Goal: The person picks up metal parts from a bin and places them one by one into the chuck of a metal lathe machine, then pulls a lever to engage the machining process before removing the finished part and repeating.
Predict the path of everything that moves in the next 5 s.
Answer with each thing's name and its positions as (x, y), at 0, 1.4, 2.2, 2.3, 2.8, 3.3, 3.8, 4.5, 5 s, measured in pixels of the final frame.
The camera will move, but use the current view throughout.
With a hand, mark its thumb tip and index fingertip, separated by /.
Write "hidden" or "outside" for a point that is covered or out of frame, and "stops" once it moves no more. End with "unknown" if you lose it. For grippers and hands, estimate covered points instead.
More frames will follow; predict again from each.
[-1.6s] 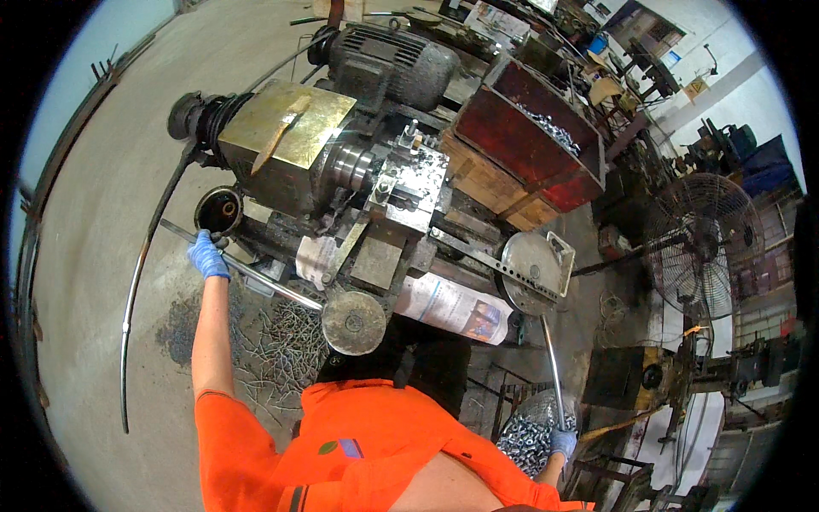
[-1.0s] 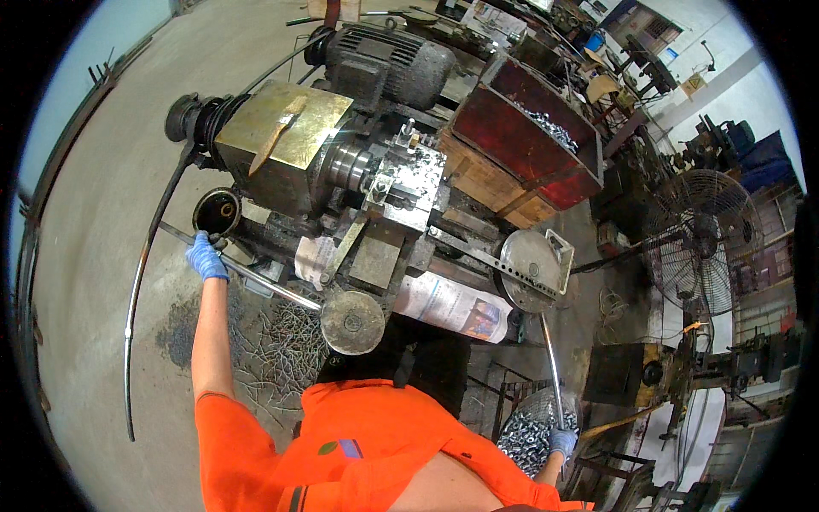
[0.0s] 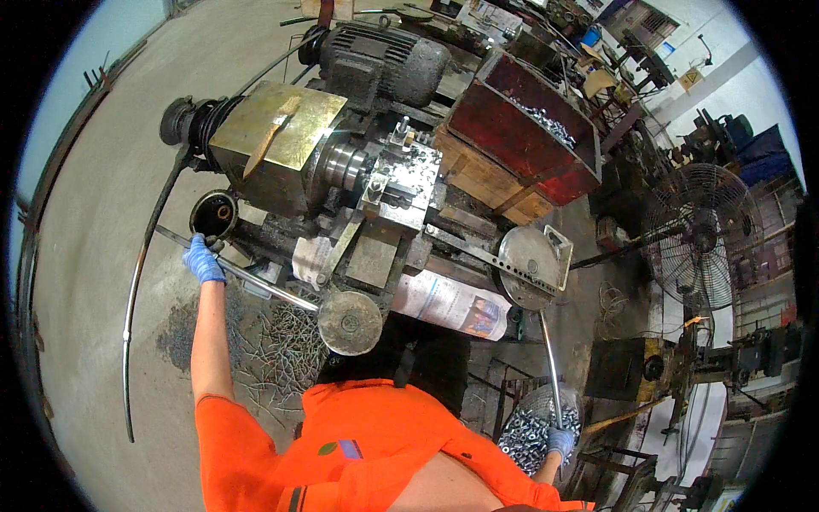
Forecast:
steel carriage feed lever on disc crank: (553, 367) (551, 370) (583, 290) (587, 288) (597, 297) stops
left hand: (199, 232)/(202, 234) (200, 232)/(203, 234) (204, 235)/(208, 238) (205, 234)/(209, 240) (257, 278)/(253, 277) (261, 282)/(253, 282) (192, 283)/(191, 276) (188, 255)/(187, 246) (182, 256)/(183, 246)
right hand: (551, 428)/(562, 434) (547, 428)/(557, 432) (586, 294)/(600, 293) (577, 290)/(594, 287) (547, 348)/(555, 348) (481, 236)/(488, 240) (387, 151)/(398, 154) (399, 242)/(410, 237) (397, 220)/(397, 227)

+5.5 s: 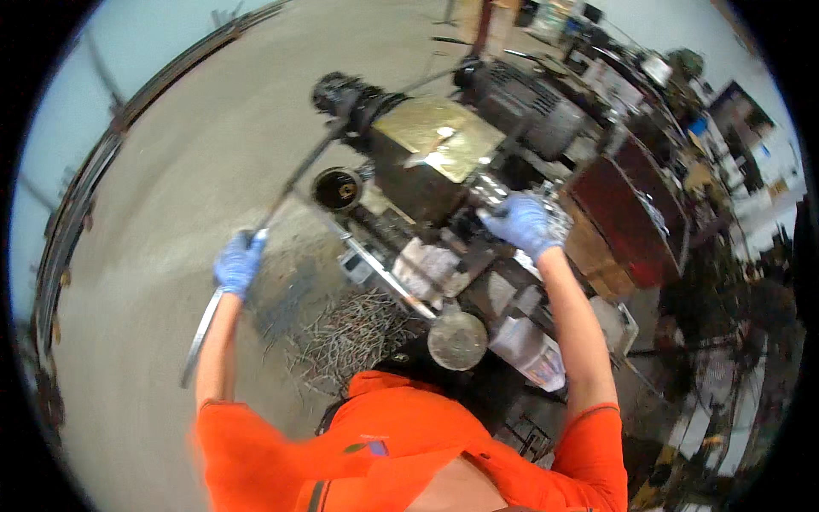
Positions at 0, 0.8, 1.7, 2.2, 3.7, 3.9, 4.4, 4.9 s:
long bent clamping lever: (250, 246) (283, 218) (266, 248) stops
wooden-handled brush: (433, 143) (433, 143) (436, 154) (488, 225) (439, 144) stops
small metal sleeve: (537, 209) (586, 210) hidden hidden hidden hidden hidden hidden
small metal sleeve: hidden hidden hidden hidden hidden (582, 467) (531, 319) (528, 313)
left hand: (268, 232)/(255, 235) (321, 206)/(306, 184) (436, 159)/(439, 146) (479, 241)/(486, 230) (390, 245)/(385, 238) (407, 245)/(406, 235) (526, 314)/(528, 332) (512, 306)/(529, 307)
right hand: (486, 216)/(501, 220) (594, 208)/(603, 215) (570, 346)/(577, 341) (574, 363)/(579, 358) (556, 472)/(560, 482) (577, 459)/(578, 462) (517, 351)/(527, 336) (509, 342)/(518, 325)

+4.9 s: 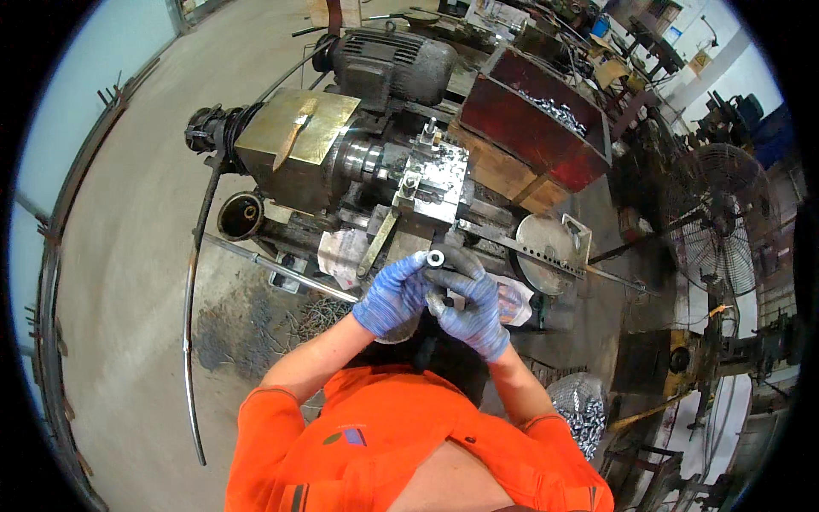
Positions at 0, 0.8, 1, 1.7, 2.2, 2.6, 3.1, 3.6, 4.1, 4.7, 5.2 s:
long bent clamping lever: (189, 297) (189, 297) (189, 297) (188, 305) (168, 308) (159, 259) (162, 287) stops
steel carriage feed lever on disc crank: (616, 278) (616, 278) (616, 278) (616, 278) (616, 278) (616, 278) (616, 278) (608, 278) (589, 343) (584, 356) (582, 355)
small metal sleeve: (435, 259) (393, 237) (382, 222) hidden hidden hidden (388, 169) (388, 169) hidden hidden hidden
left hand: (421, 258)/(440, 252) (395, 235)/(393, 240) (358, 215)/(360, 212) (195, 298)/(187, 295) (170, 321)/(165, 321) (167, 269)/(163, 263) (272, 271)/(270, 268) (223, 261)/(220, 260) (223, 232)/(228, 235) stops
right hand: (430, 295)/(430, 275) (386, 278)/(395, 257) (377, 257)/(386, 238) (371, 190)/(390, 181) (362, 187)/(387, 180) (377, 180)/(397, 177) (556, 247)/(563, 245) (605, 288)/(617, 276) (591, 358)/(599, 364) (587, 411)/(598, 414) (588, 409)/(596, 415)

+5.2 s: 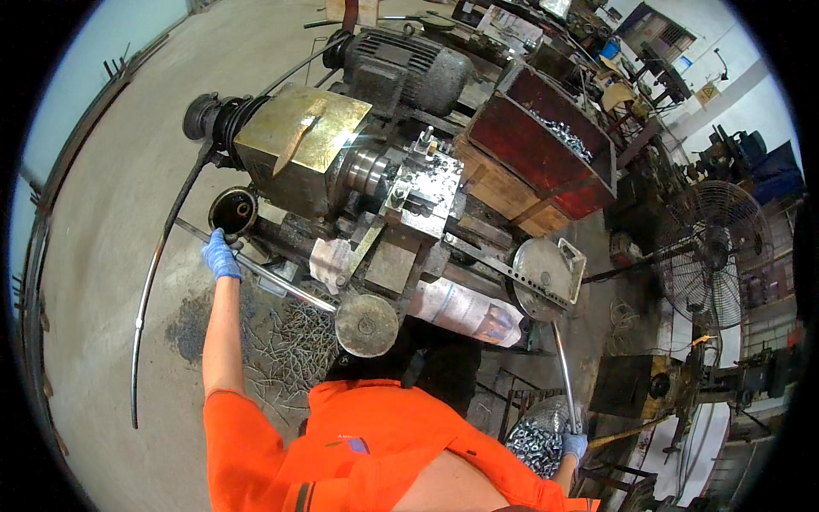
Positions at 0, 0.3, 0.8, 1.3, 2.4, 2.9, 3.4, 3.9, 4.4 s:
steel tool block on sliding carriage: (425, 189) (424, 189) (425, 187) (425, 187) (421, 188) (419, 188) (418, 190) (403, 188) (399, 189)
right hand: (567, 431)/(575, 437) (565, 429)/(575, 437) (563, 432)/(575, 436) (563, 433)/(574, 435) (562, 436)/(567, 443) (557, 437)/(569, 444) (558, 440)/(566, 445) (555, 442)/(562, 448) (553, 441)/(560, 448)

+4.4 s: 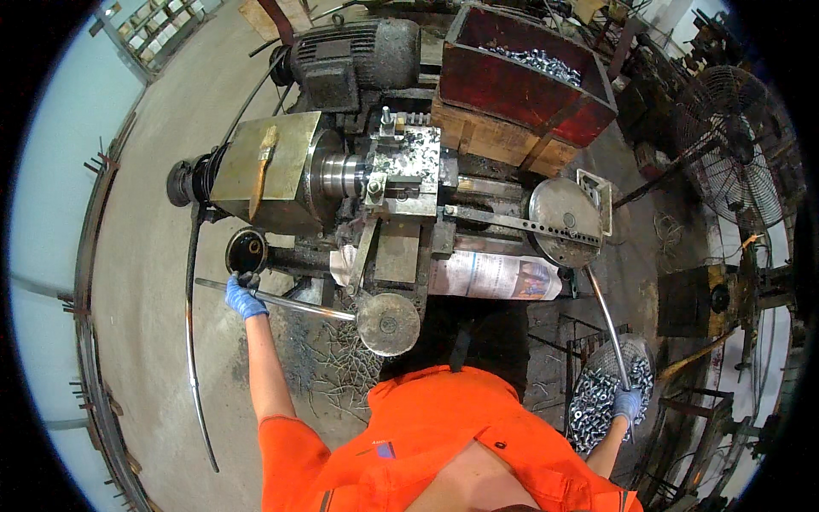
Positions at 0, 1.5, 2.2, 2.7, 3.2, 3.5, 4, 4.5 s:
long bent clamping lever: (189, 335) (189, 335) (189, 335) (189, 335) (189, 335) (185, 324) (216, 328) (196, 355)
straight chrome cross-slide lever with round hub: (283, 302) (284, 305) (299, 297) stops
steel carriage feed lever on disc crank: (612, 333) (637, 289) (646, 227) stops
small metal sleeve: hidden hidden (365, 174) (365, 174) (365, 174) (383, 156) (418, 123) (460, 87)
left hand: (233, 271)/(240, 272) (237, 274)/(243, 274) (263, 293)/(265, 295) (313, 290)/(305, 293) (297, 306)/(289, 308) (189, 299)/(187, 297) (223, 326)/(220, 340) (221, 246)/(195, 230)
right hand: (620, 387)/(629, 394) (636, 289)/(648, 282) (614, 281)/(633, 276) (597, 298)/(605, 302) (531, 211)/(540, 205) (350, 193)/(369, 177) (338, 198)/(360, 179) (441, 96)/(463, 87)

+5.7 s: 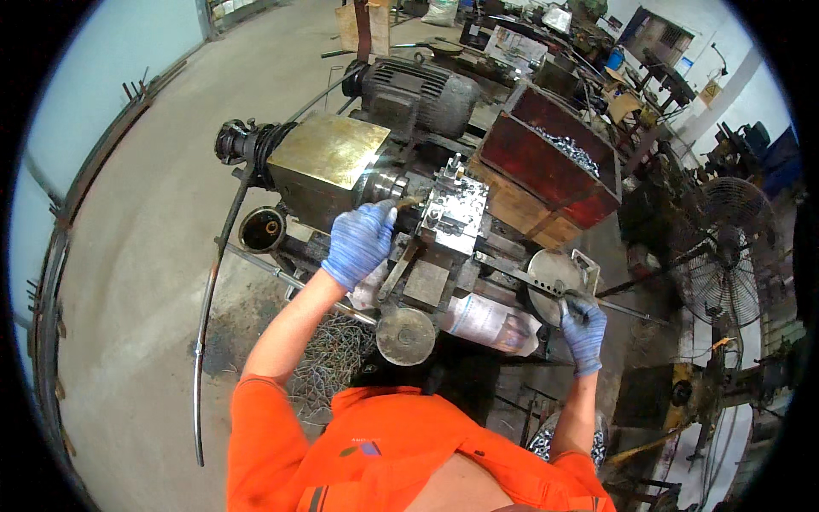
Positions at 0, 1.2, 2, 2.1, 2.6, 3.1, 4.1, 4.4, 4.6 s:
wooden-handled brush: (398, 205) (332, 159) stops
small metal sleeve: hidden hidden hidden hidden hidden hidden (477, 307) (461, 301) (460, 307)
left hand: (393, 211)/(391, 205) (275, 193)/(266, 181) (320, 265)/(312, 254) (318, 264)/(312, 253) (324, 262)/(315, 260) (325, 259)/(317, 249) (473, 308)/(479, 305) (458, 301)/(453, 305) (456, 307)/(439, 316)
right hand: (563, 306)/(568, 298) (605, 394)/(602, 402) (546, 418)/(553, 427) (547, 418)/(554, 425) (544, 414)/(549, 422) (561, 414)/(559, 424) (466, 341)/(474, 331) (446, 337)/(459, 322) (445, 337)/(454, 328)

